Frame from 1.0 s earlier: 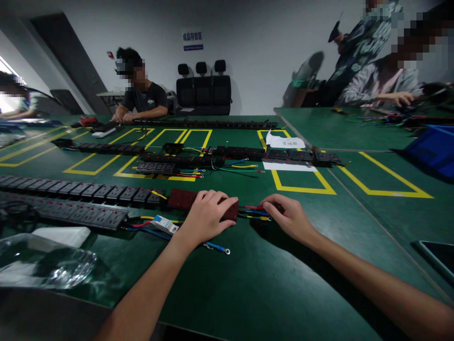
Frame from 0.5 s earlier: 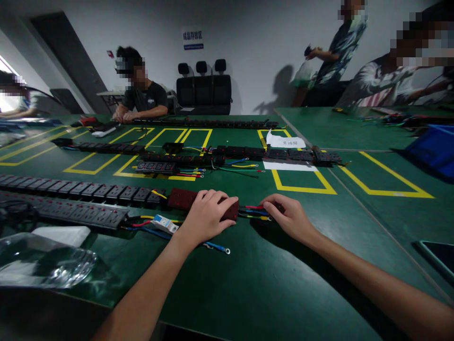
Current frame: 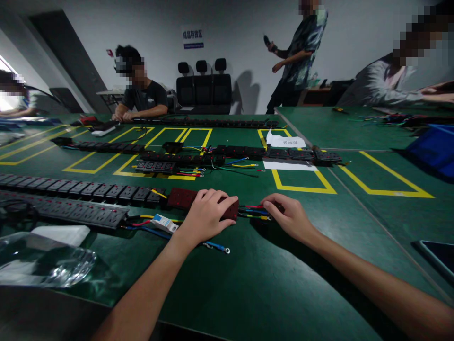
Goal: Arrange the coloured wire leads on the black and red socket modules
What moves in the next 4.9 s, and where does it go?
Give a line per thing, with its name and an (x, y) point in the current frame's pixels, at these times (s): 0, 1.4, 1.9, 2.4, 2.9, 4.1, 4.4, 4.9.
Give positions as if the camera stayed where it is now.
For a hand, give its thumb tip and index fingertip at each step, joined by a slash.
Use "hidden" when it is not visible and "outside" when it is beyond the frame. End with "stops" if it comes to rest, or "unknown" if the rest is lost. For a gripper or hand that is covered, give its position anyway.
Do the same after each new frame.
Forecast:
left hand: (233, 222)/(238, 198) (231, 216)/(239, 192) (236, 217)/(240, 192) (226, 213)/(240, 190) (224, 216)/(240, 192) (220, 217)/(235, 193) (220, 216)/(235, 192) (218, 211)/(230, 186)
right hand: (265, 202)/(262, 207) (269, 197)/(270, 208) (268, 195)/(270, 206) (270, 195)/(270, 203) (269, 195)/(272, 206) (264, 202)/(268, 206) stops

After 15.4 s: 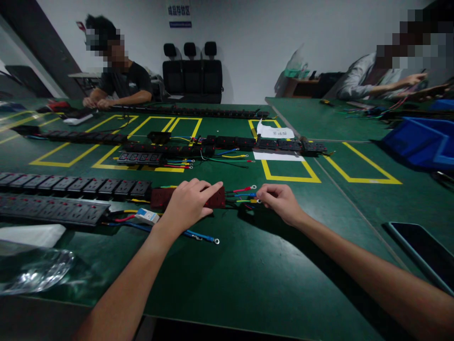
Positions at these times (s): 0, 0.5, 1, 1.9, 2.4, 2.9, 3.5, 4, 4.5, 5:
dark red socket module with coloured wire leads: (188, 197) (189, 197) (193, 199) (193, 200) (193, 208) (193, 204) (194, 200) stops
left hand: (209, 209)/(221, 183) (209, 208)/(220, 182) (214, 207)/(224, 182) (217, 211)/(227, 183) (217, 217)/(229, 187) (216, 215)/(229, 187) (216, 209)/(228, 185) (221, 209)/(227, 184) stops
right hand: (256, 194)/(258, 201) (259, 193)/(258, 197) (264, 186)/(265, 193) (259, 189)/(260, 192) (263, 187)/(260, 199) (260, 187)/(259, 194) (264, 190)/(260, 197) (263, 188)/(261, 195) (265, 190)/(262, 193) (266, 191)/(264, 196)

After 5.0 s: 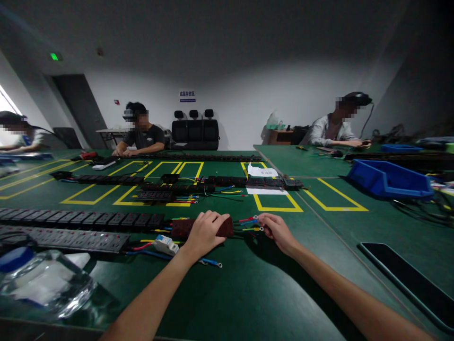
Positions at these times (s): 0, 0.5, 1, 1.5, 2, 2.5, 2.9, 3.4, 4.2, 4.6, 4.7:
right hand: (258, 217)/(259, 223) (257, 219)/(254, 220) (256, 219)/(254, 223) (253, 223)/(255, 227) (254, 223)/(255, 227) (253, 224)/(255, 228) (257, 217)/(255, 220) (259, 216)/(259, 223) (256, 218)/(258, 227) (254, 221)/(256, 229) (252, 225)/(255, 229)

